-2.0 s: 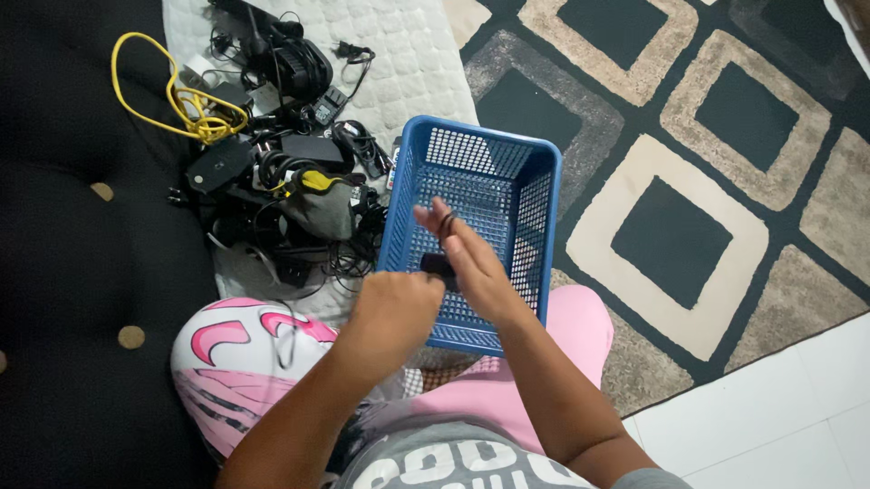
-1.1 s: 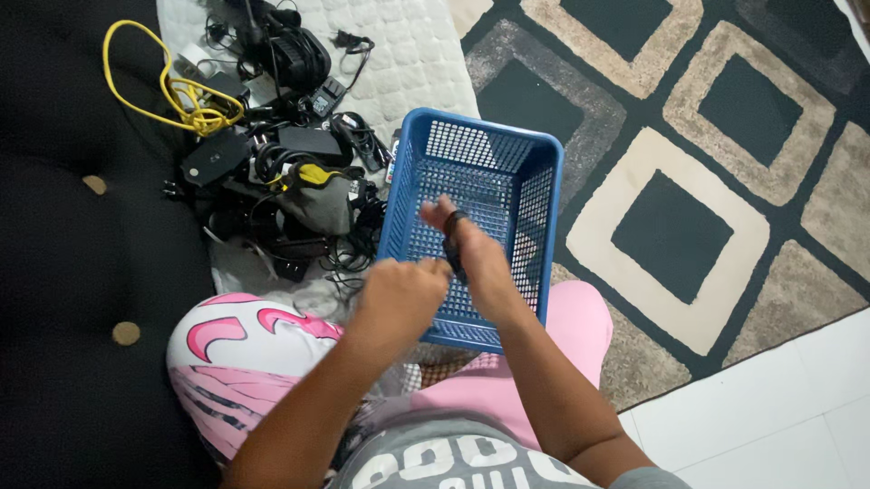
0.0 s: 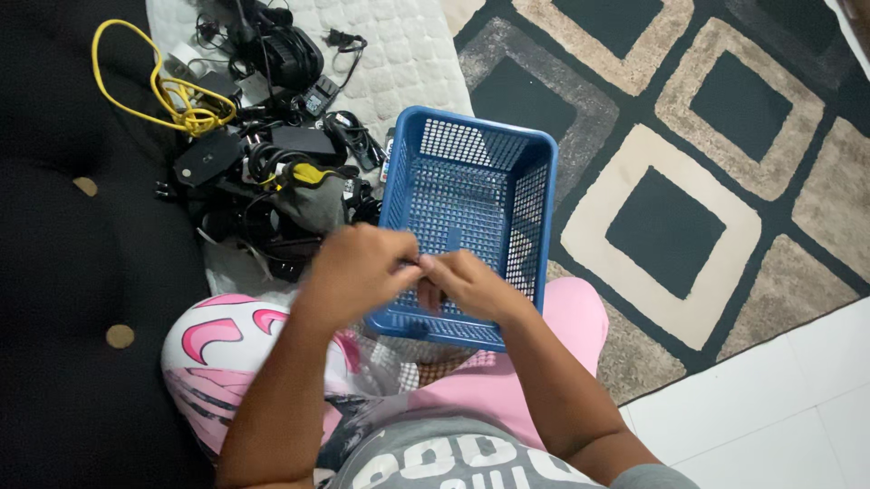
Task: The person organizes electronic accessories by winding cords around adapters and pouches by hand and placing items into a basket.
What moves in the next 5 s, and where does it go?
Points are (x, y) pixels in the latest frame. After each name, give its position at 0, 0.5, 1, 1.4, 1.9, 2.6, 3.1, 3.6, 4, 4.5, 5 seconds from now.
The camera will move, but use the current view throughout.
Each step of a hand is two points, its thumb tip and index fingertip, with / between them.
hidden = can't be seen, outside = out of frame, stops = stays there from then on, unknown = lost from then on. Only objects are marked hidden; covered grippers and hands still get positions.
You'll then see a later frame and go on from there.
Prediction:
black power adapter with cord: (435, 283) (454, 260) (437, 277) (452, 256) (418, 283) (454, 227) (448, 270) (446, 231) (436, 278) (446, 283) (439, 278)
left hand: (419, 273)/(408, 262) (431, 250)/(436, 228) (424, 270)/(419, 261) (421, 263)/(442, 223) (404, 267)/(396, 257) (442, 283)/(431, 275) (431, 238)/(431, 235) (447, 287)/(438, 285) (437, 248)/(447, 242) (434, 258)/(448, 247) (431, 249)/(435, 249)
right hand: (423, 260)/(417, 295) (512, 209)/(463, 189) (439, 251)/(415, 276) (530, 207)/(470, 191) (413, 279)/(418, 311) (468, 238)/(439, 200) (489, 224)/(453, 275) (465, 236)/(424, 223) (447, 265)/(434, 297) (473, 237)/(462, 285) (449, 263)/(450, 279)

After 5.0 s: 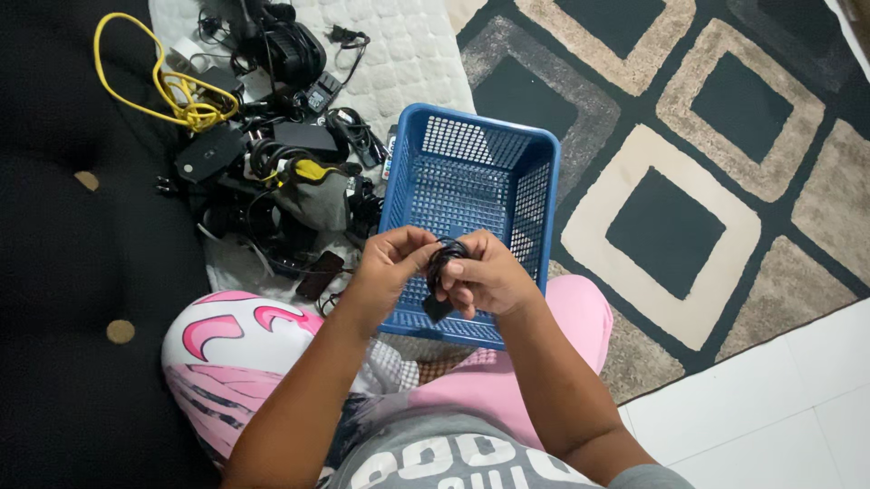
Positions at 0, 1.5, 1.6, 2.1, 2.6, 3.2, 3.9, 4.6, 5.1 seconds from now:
black power adapter with cord: (440, 278) (443, 252) (442, 254) (440, 258) (448, 247) (429, 254) (428, 252) (430, 251) (424, 256)
left hand: (433, 249)/(437, 249) (449, 276)/(428, 230) (443, 263)/(426, 231) (426, 241)/(425, 231) (425, 258)/(425, 229) (424, 261)/(426, 226) (419, 254)/(422, 231) (421, 253)/(421, 232) (412, 258)/(405, 218)
right hand: (452, 264)/(452, 279) (438, 234)/(443, 240) (438, 239)/(436, 228) (446, 228)/(439, 224) (450, 232)/(442, 217) (428, 257)/(424, 230) (427, 261)/(435, 240) (437, 260)/(434, 239) (429, 259)/(426, 239)

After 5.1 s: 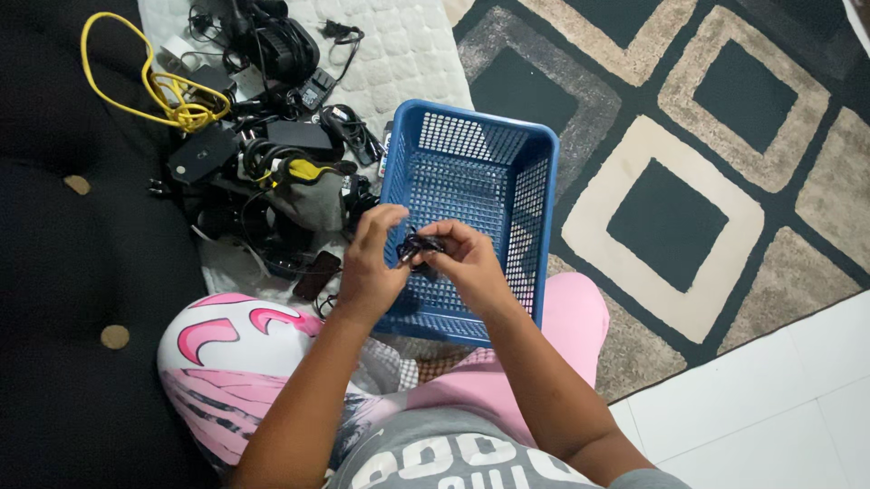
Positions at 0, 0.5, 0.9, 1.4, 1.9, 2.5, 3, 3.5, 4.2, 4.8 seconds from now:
black power adapter with cord: (420, 253) (430, 267) (447, 235) (433, 236) (428, 235) (418, 245) (437, 289) (453, 304) (437, 313) (437, 313)
grey and yellow cloth pouch: (307, 194) (307, 194) (307, 194) (307, 194) (307, 194) (307, 194) (307, 194) (307, 194) (302, 191) (397, 205)
long black cable: hidden hidden hidden hidden hidden hidden (330, 296) (330, 296) (354, 300) (271, 181)
left hand: (408, 255)/(400, 215) (424, 252)/(427, 244) (437, 261)/(427, 258) (428, 256)/(418, 263) (421, 238)/(424, 232) (401, 224)/(400, 218) (406, 257)/(398, 244) (411, 290)/(414, 291) (345, 298)/(346, 281) (246, 182)/(269, 173)
right hand: (425, 256)/(422, 235) (438, 245)/(437, 230) (445, 218)/(452, 204) (437, 219)/(433, 209) (440, 221)/(437, 206) (431, 255)/(429, 220) (440, 287)/(432, 273) (445, 301)/(431, 273) (341, 232)/(329, 220) (428, 209)/(446, 183)

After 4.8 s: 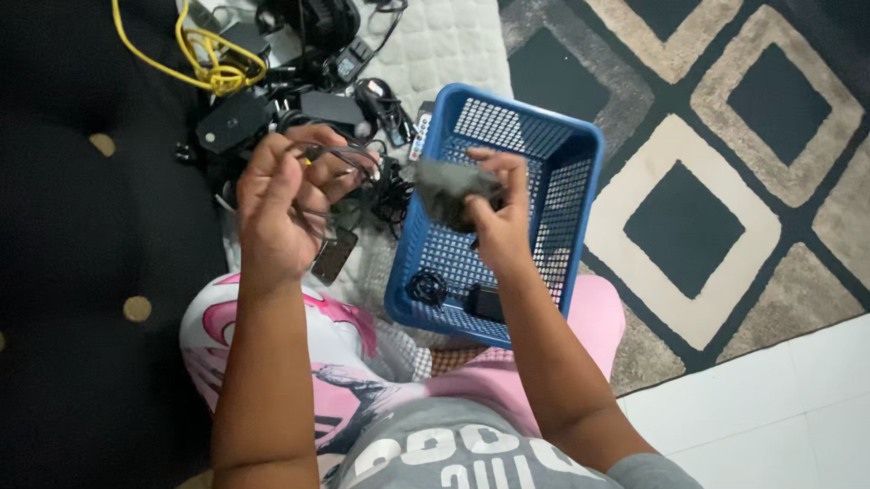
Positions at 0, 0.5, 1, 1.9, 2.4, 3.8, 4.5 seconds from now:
grey and yellow cloth pouch: (455, 193) (511, 256) (576, 243) (450, 209) (442, 243) (443, 246) (480, 246)
long black cable: (333, 156) (464, 213) (532, 188) (502, 174) (464, 208) (433, 205) (394, 175)
left hand: (298, 153)/(322, 145) (525, 265)/(526, 250) (412, 197)/(410, 188) (335, 189)/(295, 122) (434, 228)/(432, 201) (444, 200)/(433, 207) (312, 117)/(314, 134)
right hand: (472, 196)/(494, 170) (442, 245)/(430, 238) (634, 182)/(599, 203) (473, 177)/(470, 144) (445, 232)/(448, 217) (443, 233)/(439, 207) (472, 230)/(465, 224)

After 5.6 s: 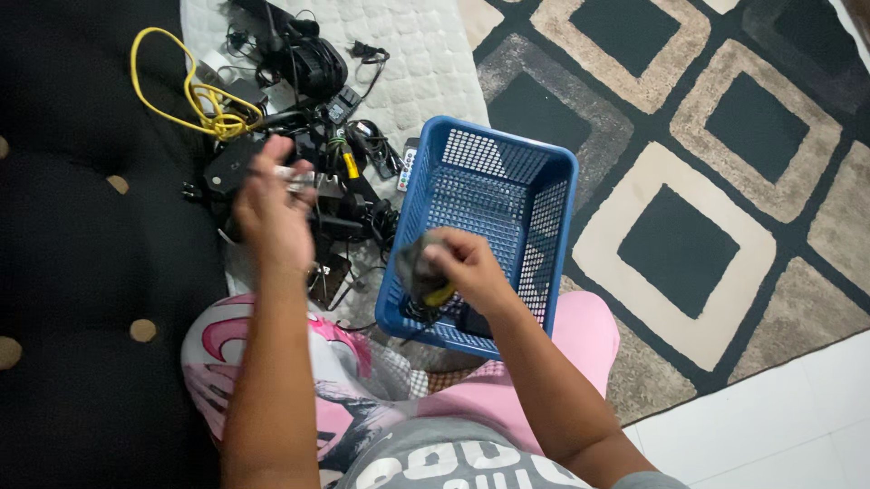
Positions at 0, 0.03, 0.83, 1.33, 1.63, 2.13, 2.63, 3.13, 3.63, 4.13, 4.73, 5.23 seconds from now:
grey and yellow cloth pouch: (426, 273) (427, 265) (454, 214) (480, 211) (491, 208) (489, 210) (547, 201) (445, 251) (430, 284) (419, 267) (416, 273) (399, 291)
long black cable: (360, 224) (364, 225) (407, 233) (406, 209) (405, 226) (352, 209) (399, 204) (399, 232) (360, 223) (395, 216) (383, 206) (342, 227)
left hand: (270, 165)/(293, 161) (285, 170)/(303, 162) (392, 231)/(402, 237) (281, 235)/(324, 243) (373, 258)/(342, 244) (189, 215)/(228, 178) (300, 236)/(268, 243) (391, 222)/(395, 227) (268, 160)/(302, 170) (404, 224)/(422, 218) (376, 205)/(397, 204) (253, 163)/(279, 168)
right hand: (423, 258)/(415, 253) (426, 252)/(418, 247) (492, 194)/(476, 183) (517, 196)/(505, 183) (529, 192)/(518, 180) (522, 193)/(510, 179) (574, 183)/(566, 171) (461, 221)/(453, 221) (427, 266)/(421, 265) (410, 245)/(401, 239) (416, 248)/(409, 247) (400, 278)/(393, 268)

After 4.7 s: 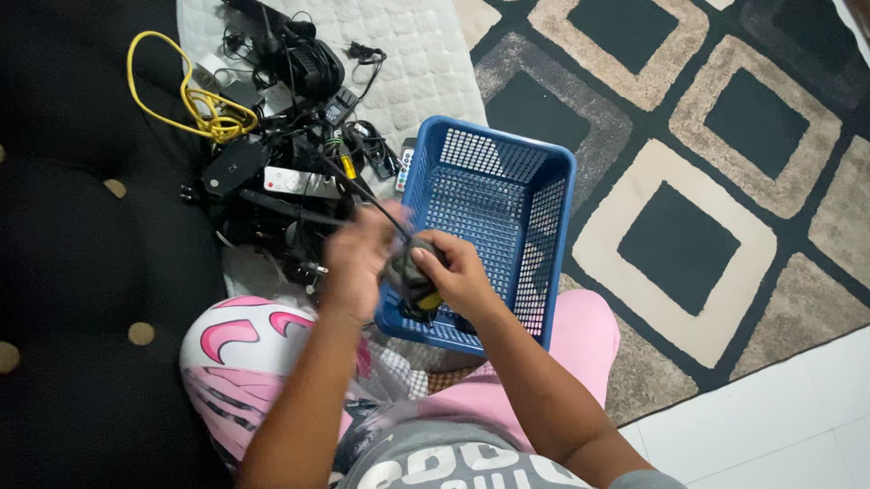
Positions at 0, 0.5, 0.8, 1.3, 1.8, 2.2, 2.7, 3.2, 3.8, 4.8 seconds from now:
grey and yellow cloth pouch: (415, 277) (398, 296) (388, 275) (353, 287) (417, 267) (469, 236) (444, 258) (460, 229) (500, 202) (489, 212)
long black cable: (381, 211) (340, 232) (358, 227) (334, 227) (393, 223) (386, 251) (405, 184) (406, 256) (421, 234) (411, 228)
left hand: (373, 210)/(394, 209) (250, 170)/(277, 175) (366, 220)/(384, 215) (297, 198)/(321, 214) (404, 219)/(419, 231) (344, 193)/(367, 203) (431, 278)/(440, 273) (408, 266)/(402, 255) (378, 258)/(377, 253) (383, 244)/(381, 242)
right hand: (414, 252)/(407, 251) (398, 282)/(392, 272) (395, 259)/(386, 252) (363, 271)/(352, 257) (410, 260)/(406, 250) (499, 218)/(487, 208) (462, 245)/(449, 236) (486, 218)/(476, 206) (533, 200)/(514, 185) (522, 197)/(506, 181)

